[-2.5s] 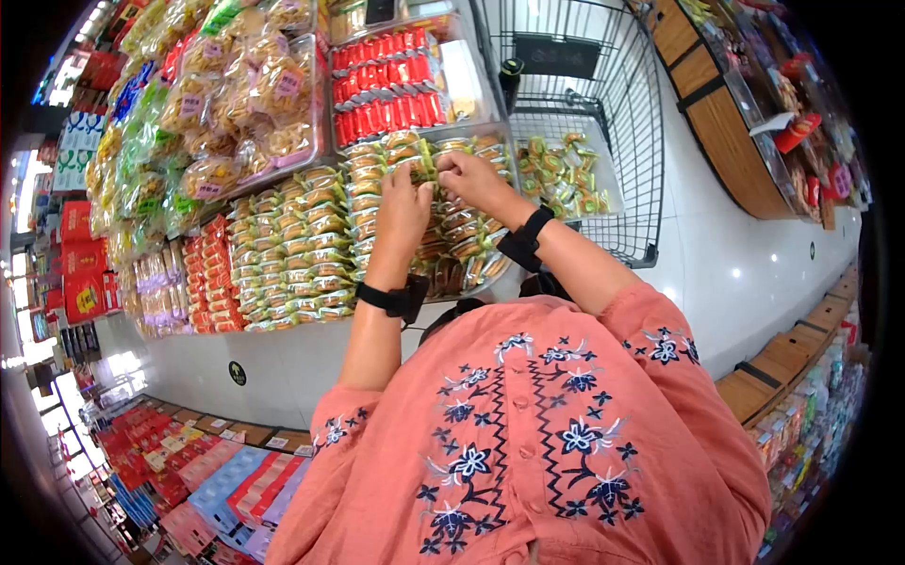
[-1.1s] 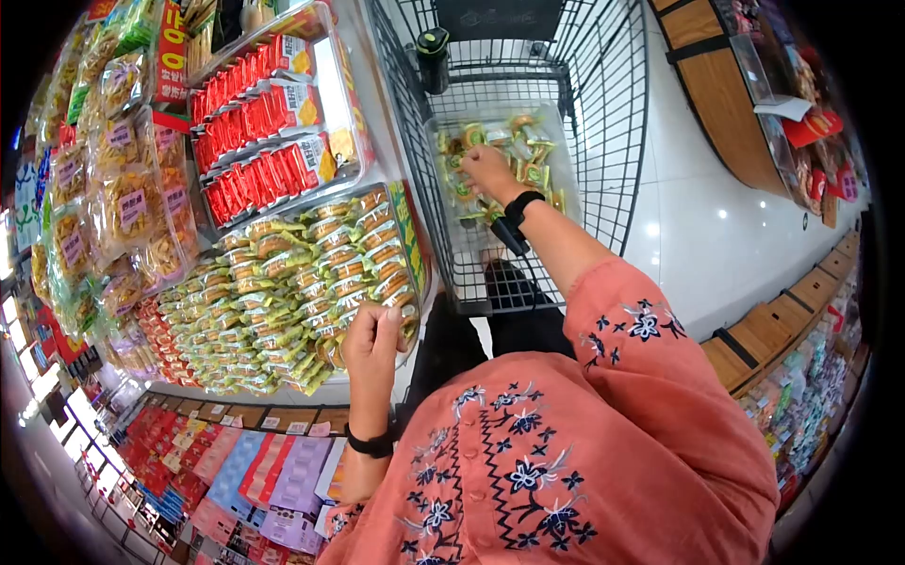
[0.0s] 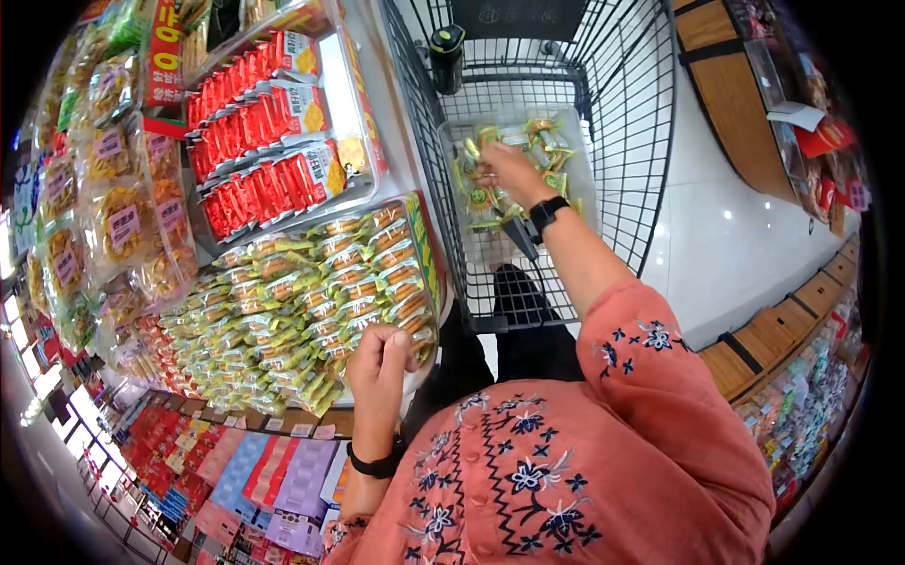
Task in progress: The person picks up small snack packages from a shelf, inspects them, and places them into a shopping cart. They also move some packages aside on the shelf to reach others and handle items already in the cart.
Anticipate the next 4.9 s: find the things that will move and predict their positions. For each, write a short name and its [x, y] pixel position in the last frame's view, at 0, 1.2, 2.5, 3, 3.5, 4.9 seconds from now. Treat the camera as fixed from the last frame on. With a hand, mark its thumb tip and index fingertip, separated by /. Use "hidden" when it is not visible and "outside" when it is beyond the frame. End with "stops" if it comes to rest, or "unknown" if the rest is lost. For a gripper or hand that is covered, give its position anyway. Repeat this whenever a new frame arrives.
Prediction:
green-edged wrapped pastry packet: [485, 172] [312, 398] [292, 311] [292, 312] [291, 303] [293, 294]
left hand: [397, 332]/[404, 342] [273, 399]/[316, 414] [305, 396]/[307, 368] [310, 376]/[300, 335] [318, 353]/[301, 310] [315, 341]/[303, 308]
right hand: [479, 152]/[481, 157] [321, 441]/[302, 403] [302, 328]/[295, 306] [310, 317]/[305, 300] [305, 315]/[300, 297] [305, 307]/[317, 284]

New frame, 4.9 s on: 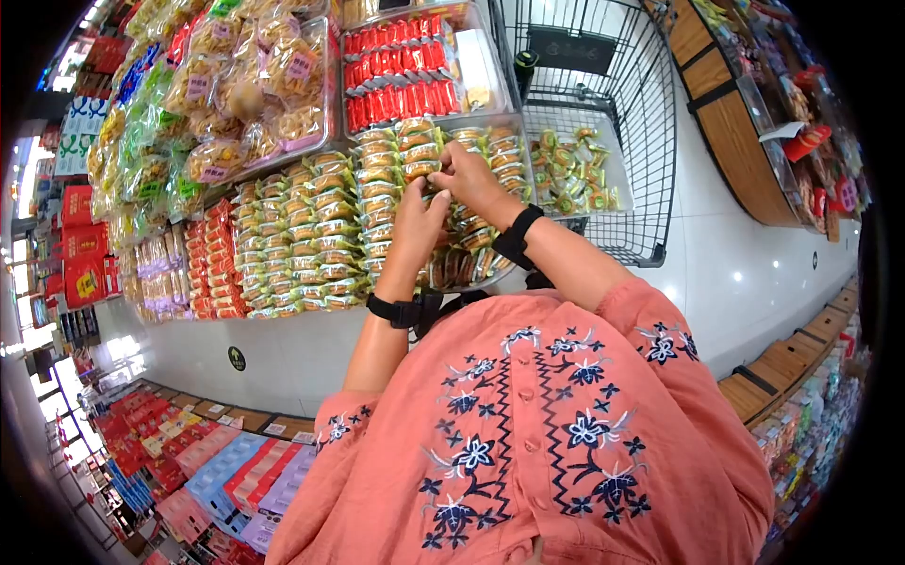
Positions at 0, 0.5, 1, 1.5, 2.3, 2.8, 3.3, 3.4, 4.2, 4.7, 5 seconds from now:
green-edged wrapped pastry packet: hidden hidden hidden hidden [593, 193] [595, 194] [602, 151] [596, 152] [450, 184] [423, 191] [423, 188]
left hand: [444, 191]/[428, 180] [442, 188]/[426, 176] [493, 207]/[490, 222] [555, 198]/[551, 205] [600, 198]/[595, 205] [599, 197]/[594, 205] [580, 168]/[574, 172] [573, 162]/[566, 165] [448, 214]/[450, 211] [433, 214]/[429, 208] [431, 206]/[421, 197]
right hand: [432, 177]/[446, 162] [442, 182]/[449, 170] [528, 162]/[525, 162] [618, 175]/[615, 172] [592, 200]/[590, 193] [596, 200]/[594, 190] [614, 147]/[603, 156] [610, 151]/[597, 157] [473, 194]/[463, 175] [441, 196]/[437, 179] [443, 192]/[445, 177]

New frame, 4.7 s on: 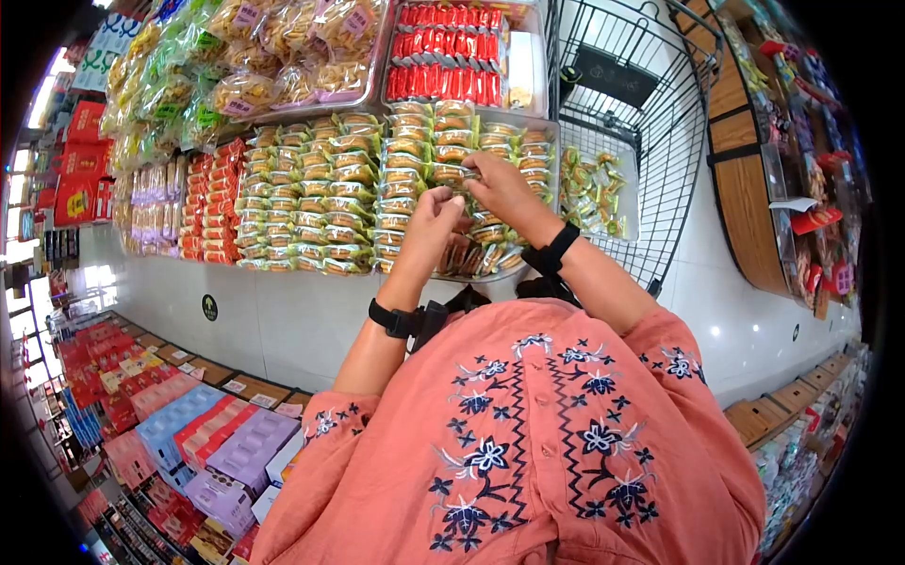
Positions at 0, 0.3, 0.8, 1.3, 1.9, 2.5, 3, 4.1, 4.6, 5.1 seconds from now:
green-edged wrapped pastry packet: hidden hidden hidden hidden hidden hidden hidden [583, 177] [649, 166] [483, 192]
left hand: [459, 199]/[453, 192] [458, 190]/[447, 179] [441, 175]/[430, 144] [440, 178]/[440, 139] [438, 171]/[437, 149] [556, 138]/[547, 108] [618, 152]/[603, 144] [592, 186]/[578, 178] [652, 167]/[635, 149] [470, 196]/[460, 175]
right hand: [468, 183]/[468, 165] [471, 180]/[476, 165] [468, 176]/[476, 161] [465, 174]/[477, 146] [465, 177]/[470, 144] [573, 159]/[576, 148] [627, 213]/[626, 214] [626, 215]/[621, 217] [667, 169]/[658, 156] [504, 194]/[499, 186]

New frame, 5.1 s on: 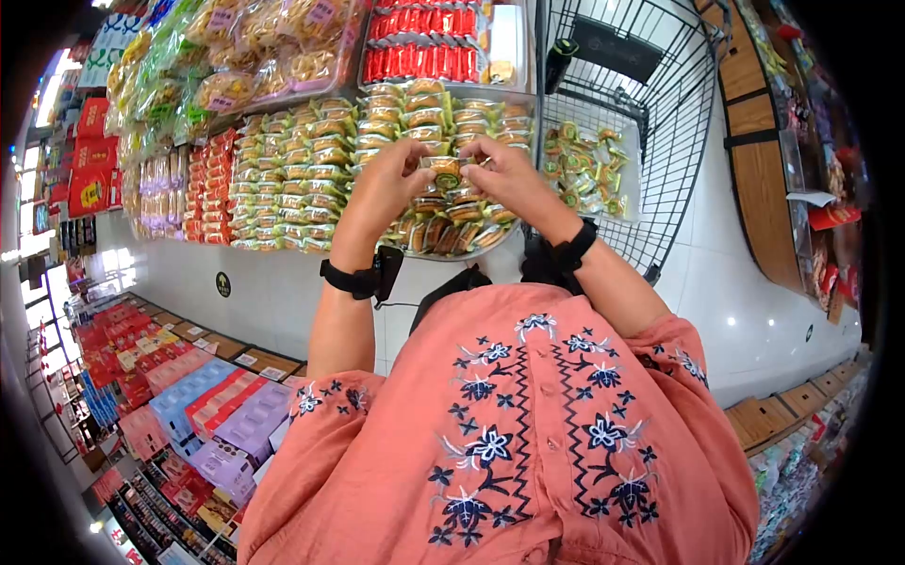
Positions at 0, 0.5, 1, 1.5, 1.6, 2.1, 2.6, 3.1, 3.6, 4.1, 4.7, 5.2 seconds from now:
green-edged wrapped pastry packet: [445, 171] [426, 161] [426, 159] [426, 157] [424, 158] [427, 158] hidden hidden hidden hidden [422, 158] [422, 158]
green-edged wrapped pastry packet: hidden hidden hidden hidden hidden hidden hidden [615, 174] [607, 179] [607, 165] [535, 150] [478, 181]
left hand: [431, 175]/[423, 154] [404, 169]/[400, 153] [405, 174]/[402, 145] [404, 171]/[403, 143] [405, 172]/[402, 143] [408, 169]/[405, 152] [459, 151]/[456, 143] [512, 170]/[507, 168] [553, 168]/[546, 169] [548, 164]/[544, 163] [515, 144]/[512, 144] [452, 167]/[461, 166]
right hand: [466, 173]/[463, 164] [436, 167]/[439, 158] [432, 166]/[441, 156] [434, 166]/[445, 157] [436, 166]/[449, 156] [436, 166]/[447, 158] [511, 138]/[514, 143] [617, 183]/[617, 183] [613, 181]/[610, 187] [616, 171]/[614, 173] [559, 158]/[557, 158] [501, 178]/[494, 181]

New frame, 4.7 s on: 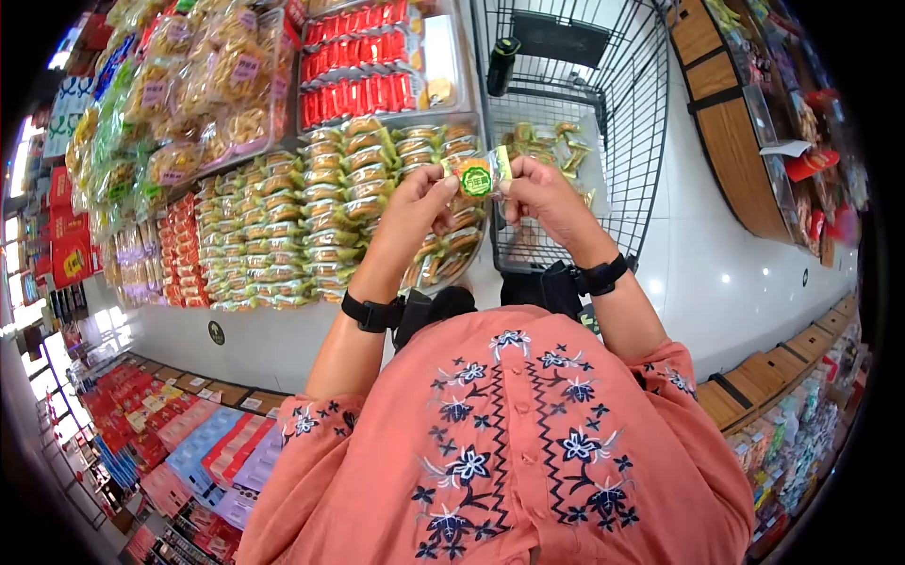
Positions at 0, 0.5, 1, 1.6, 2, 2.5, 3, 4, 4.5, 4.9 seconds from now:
green-edged wrapped pastry packet: [477, 177] [425, 219] [405, 233] [382, 227] [368, 222] [370, 215] [372, 220] hidden hidden hidden
left hand: [452, 178]/[453, 174] [392, 216]/[405, 208] [381, 253]/[381, 230] [326, 242]/[316, 226] [352, 239]/[338, 219] [352, 232]/[339, 211] [355, 236]/[337, 218] [474, 189]/[473, 188] [516, 185]/[511, 186] [537, 180]/[531, 180]
right hand: [503, 181]/[502, 180] [444, 216]/[439, 218] [424, 232]/[420, 223] [397, 232]/[405, 231] [379, 225]/[387, 221] [379, 227]/[389, 214] [397, 223]/[406, 214] [580, 167]/[579, 164] [579, 147]/[584, 139] [580, 136]/[583, 130]

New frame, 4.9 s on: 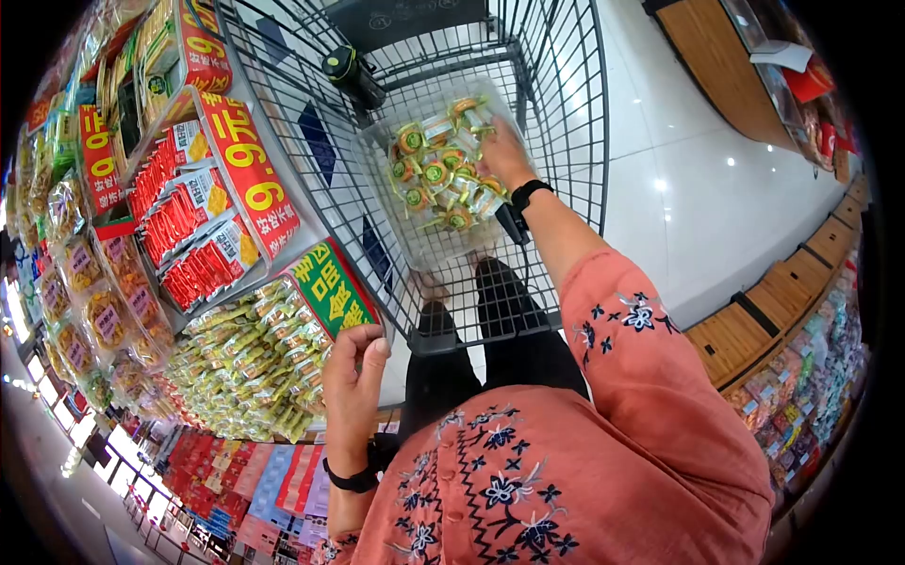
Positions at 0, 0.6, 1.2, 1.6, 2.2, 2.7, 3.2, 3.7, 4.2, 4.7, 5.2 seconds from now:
green-edged wrapped pastry packet: hidden hidden [474, 142] [483, 159] [363, 374] [295, 459] [288, 431] [275, 425] [271, 417] [273, 412] [275, 410]
left hand: [381, 343]/[379, 335] [405, 351]/[400, 343] [387, 381]/[380, 367] [377, 401]/[371, 387] [299, 432]/[303, 409] [281, 465]/[278, 438] [246, 442]/[240, 428] [263, 435]/[250, 431] [271, 427]/[253, 425] [272, 421]/[254, 422] [276, 419]/[256, 420]
right hand: [484, 141]/[492, 121] [486, 149]/[492, 137] [486, 148]/[478, 118] [489, 164]/[491, 140] [371, 394]/[372, 352] [295, 472]/[292, 443] [291, 437]/[290, 420] [289, 421]/[287, 407] [287, 413]/[288, 404] [287, 408]/[290, 401] [292, 406]/[294, 398]

